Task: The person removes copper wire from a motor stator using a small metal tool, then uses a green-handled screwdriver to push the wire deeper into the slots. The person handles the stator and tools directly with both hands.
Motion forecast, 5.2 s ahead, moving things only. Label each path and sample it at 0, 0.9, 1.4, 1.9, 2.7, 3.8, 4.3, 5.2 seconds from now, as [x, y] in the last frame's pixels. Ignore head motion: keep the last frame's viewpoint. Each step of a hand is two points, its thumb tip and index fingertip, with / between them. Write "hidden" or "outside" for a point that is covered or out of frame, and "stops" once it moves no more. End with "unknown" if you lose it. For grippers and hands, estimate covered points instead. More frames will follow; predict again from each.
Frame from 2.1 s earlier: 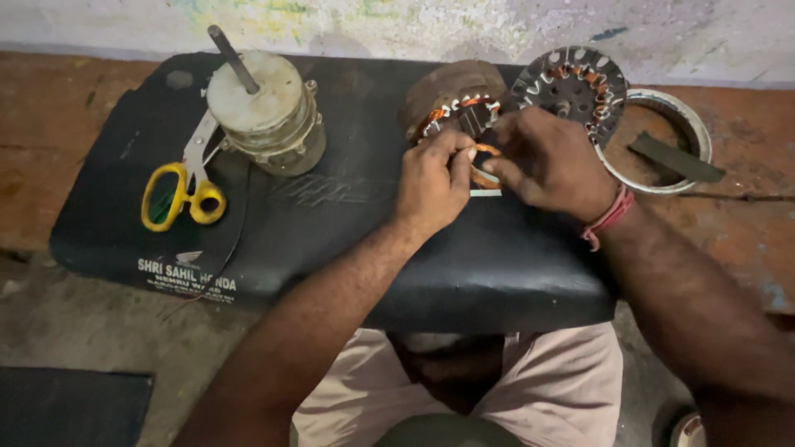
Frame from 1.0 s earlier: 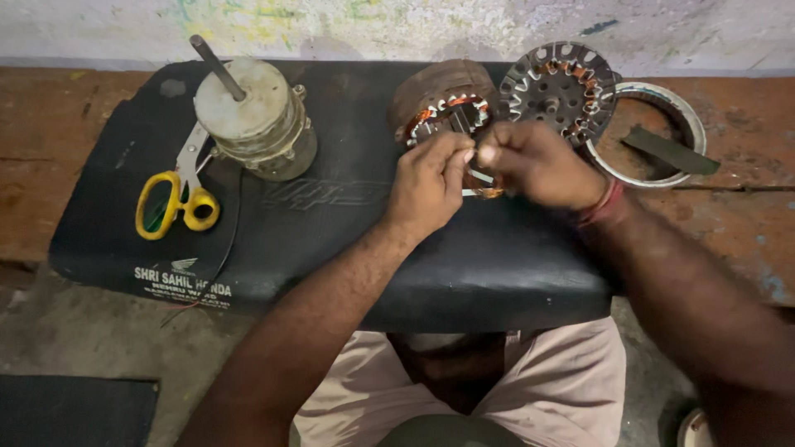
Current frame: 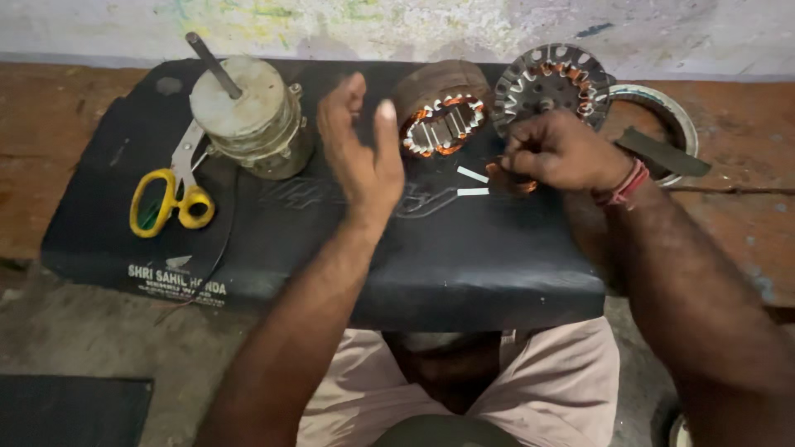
brown ring stator with copper windings: [440, 109] [443, 95] [441, 96] [438, 95] [436, 94] [439, 93] [426, 90] [424, 88]
small copper wire coil: [511, 179] hidden hidden hidden hidden [568, 181] hidden hidden
left hand: [385, 105]/[359, 78] [417, 65]/[420, 86] [413, 66]/[420, 80] [408, 63]/[414, 77] [407, 65]/[415, 80] [451, 40]/[423, 66] [419, 32]/[408, 70] [420, 48]/[403, 54]
right hand: [512, 161]/[513, 169] [463, 172]/[465, 167] [444, 191]/[452, 188] [462, 179]/[472, 179] [496, 179]/[500, 171] [576, 87]/[585, 112] [512, 142]/[524, 123] [515, 144]/[527, 162]

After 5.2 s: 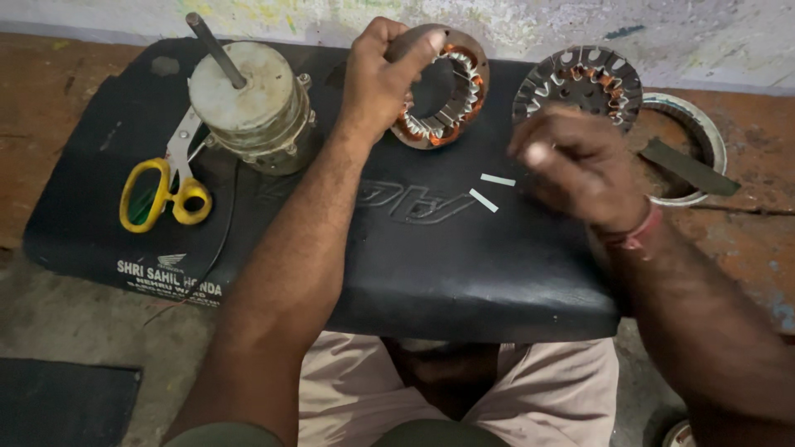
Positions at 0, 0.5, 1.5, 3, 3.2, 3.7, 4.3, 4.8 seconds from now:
brown ring stator with copper windings: [435, 88] [433, 87] [456, 106] stops
small copper wire coil: hidden [584, 204] [527, 201] hidden hidden hidden hidden hidden
left hand: [433, 46]/[414, 51] [439, 66]/[410, 45] [499, 181]/[511, 148] [482, 161]/[477, 158] [475, 163]/[480, 151] [475, 166]/[474, 158] [485, 172]/[487, 158] [442, 96]/[426, 64]
right hand: [531, 155]/[542, 173] [560, 141]/[543, 148] [563, 137]/[553, 165] [528, 201]/[527, 191] [554, 216]/[565, 212] [440, 345]/[444, 358] [463, 399]/[455, 392] [488, 162]/[497, 149]

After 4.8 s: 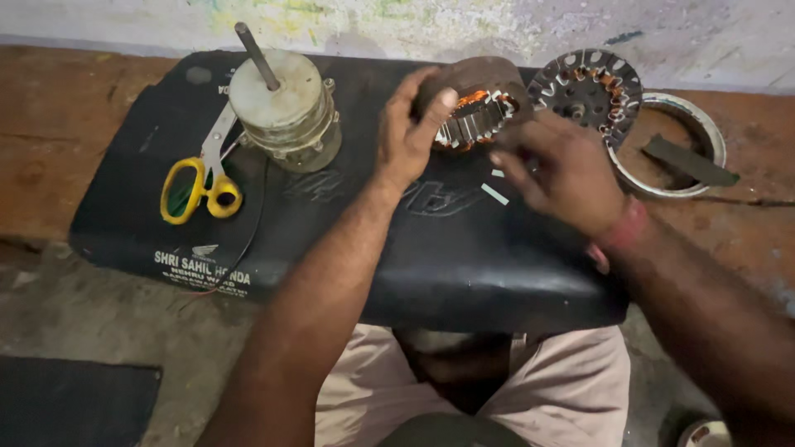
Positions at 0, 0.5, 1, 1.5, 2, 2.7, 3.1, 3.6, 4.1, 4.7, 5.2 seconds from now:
left hand: [452, 96]/[437, 67] [466, 112]/[460, 89] [467, 125]/[467, 93] [465, 123]/[468, 95] [468, 125]/[471, 106] [467, 128]/[471, 102] [468, 132]/[466, 85] [470, 133]/[468, 87] [469, 132]/[474, 113] [468, 130]/[472, 115] [440, 130]/[412, 81]
right hand: [496, 156]/[505, 143] [483, 142]/[480, 129] [483, 145]/[484, 132] [482, 142]/[482, 132] [484, 142]/[479, 124] [489, 141]/[478, 121] [489, 143]/[479, 122] [490, 141]/[479, 121] [488, 146]/[480, 123] [482, 143]/[483, 128] [483, 148]/[480, 133]

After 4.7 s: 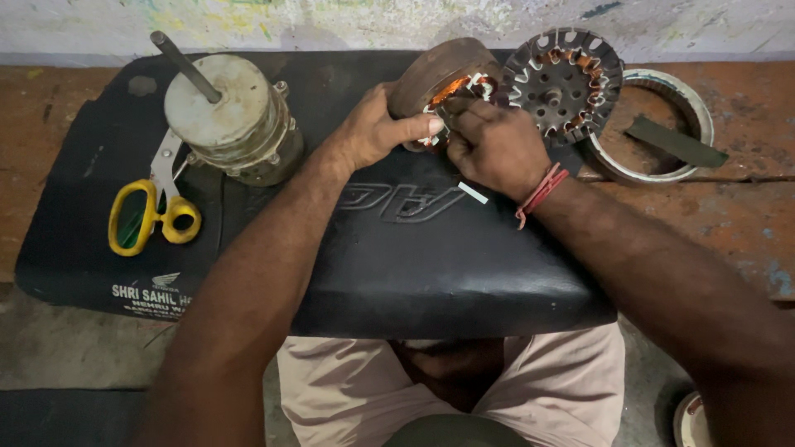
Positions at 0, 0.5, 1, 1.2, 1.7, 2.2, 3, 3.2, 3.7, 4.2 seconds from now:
brown ring stator with copper windings: [446, 92] [444, 95] [447, 97] [447, 97] [445, 98] [444, 99] [464, 90] [452, 99] [448, 96] [446, 96]
yellow-handled scissors: [159, 195] [159, 195] [188, 219] [197, 220] [169, 186] [132, 176] [146, 174] stops
green-handled screwdriver: hidden hidden hidden hidden hidden [152, 130] [563, 109] [678, 73] [508, 126] [503, 126]
left hand: [434, 126]/[440, 107] [400, 132]/[361, 81] [207, 160]/[191, 134] [211, 153]/[197, 139] [181, 134]/[171, 130] [53, 68]/[50, 62] [455, 80]/[461, 77] [429, 79]/[401, 62] [419, 71]/[421, 101] [421, 73]/[433, 92]
right hand: [453, 137]/[453, 121] [455, 143]/[450, 126] [465, 144]/[452, 124] [468, 143]/[453, 126] [467, 144]/[450, 125] [465, 144]/[450, 123] [557, 124]/[551, 66] [649, 73]/[619, 60] [482, 134]/[483, 110] [474, 129]/[477, 114]

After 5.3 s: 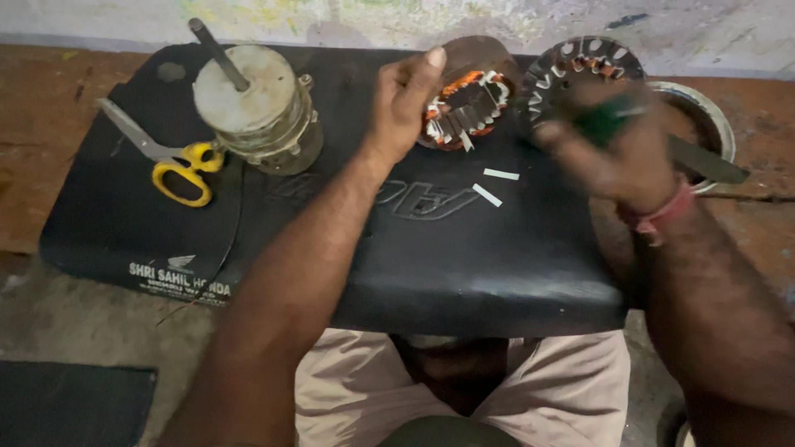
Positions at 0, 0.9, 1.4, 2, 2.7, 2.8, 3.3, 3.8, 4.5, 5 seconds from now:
green-handled screwdriver: [594, 119] [492, 188] [492, 188] [482, 186] [522, 139] [518, 137] [504, 135] [501, 137] [510, 148] [515, 140]
left hand: [438, 53]/[431, 95] [441, 62]/[452, 92] [433, 64]/[450, 85] [431, 66]/[433, 92] [431, 57]/[430, 92] [423, 57]/[441, 76] [420, 59]/[450, 75] stops
right hand: [549, 127]/[561, 131] [479, 130]/[495, 128] [502, 133]/[511, 131] [486, 215]/[487, 184] [510, 159]/[525, 134] [501, 151]/[520, 131] [488, 144]/[512, 126] [492, 144]/[514, 134] [499, 160]/[518, 144] [509, 148]/[523, 133]

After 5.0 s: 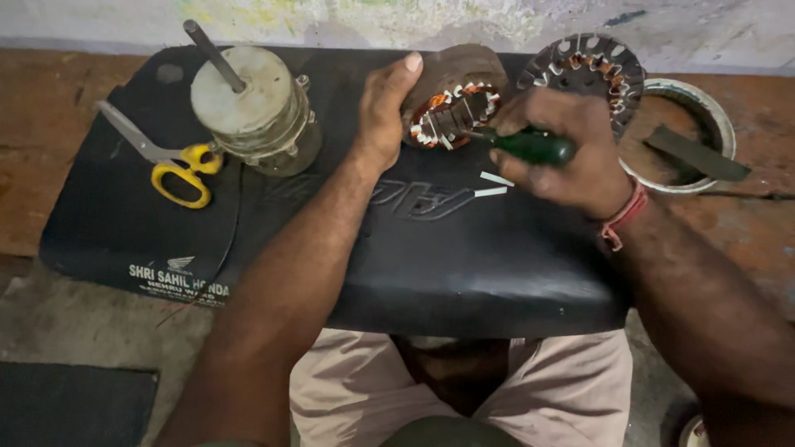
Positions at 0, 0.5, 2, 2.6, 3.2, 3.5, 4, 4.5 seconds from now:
green-handled screwdriver: [509, 142] [598, 149] [476, 190] stops
left hand: [411, 64]/[443, 75] [412, 60]/[440, 74] [412, 63]/[435, 69] [456, 106]/[431, 32] [445, 100]/[442, 67] [441, 81]/[441, 74] [440, 77]/[444, 82] [440, 82]/[441, 82]
right hand: [503, 149]/[517, 134] [552, 159]/[562, 134] [445, 155]/[449, 148] [471, 154]/[476, 132] [454, 160]/[457, 148] [456, 161]/[462, 143] [460, 148]/[461, 137] [449, 155]/[460, 141]

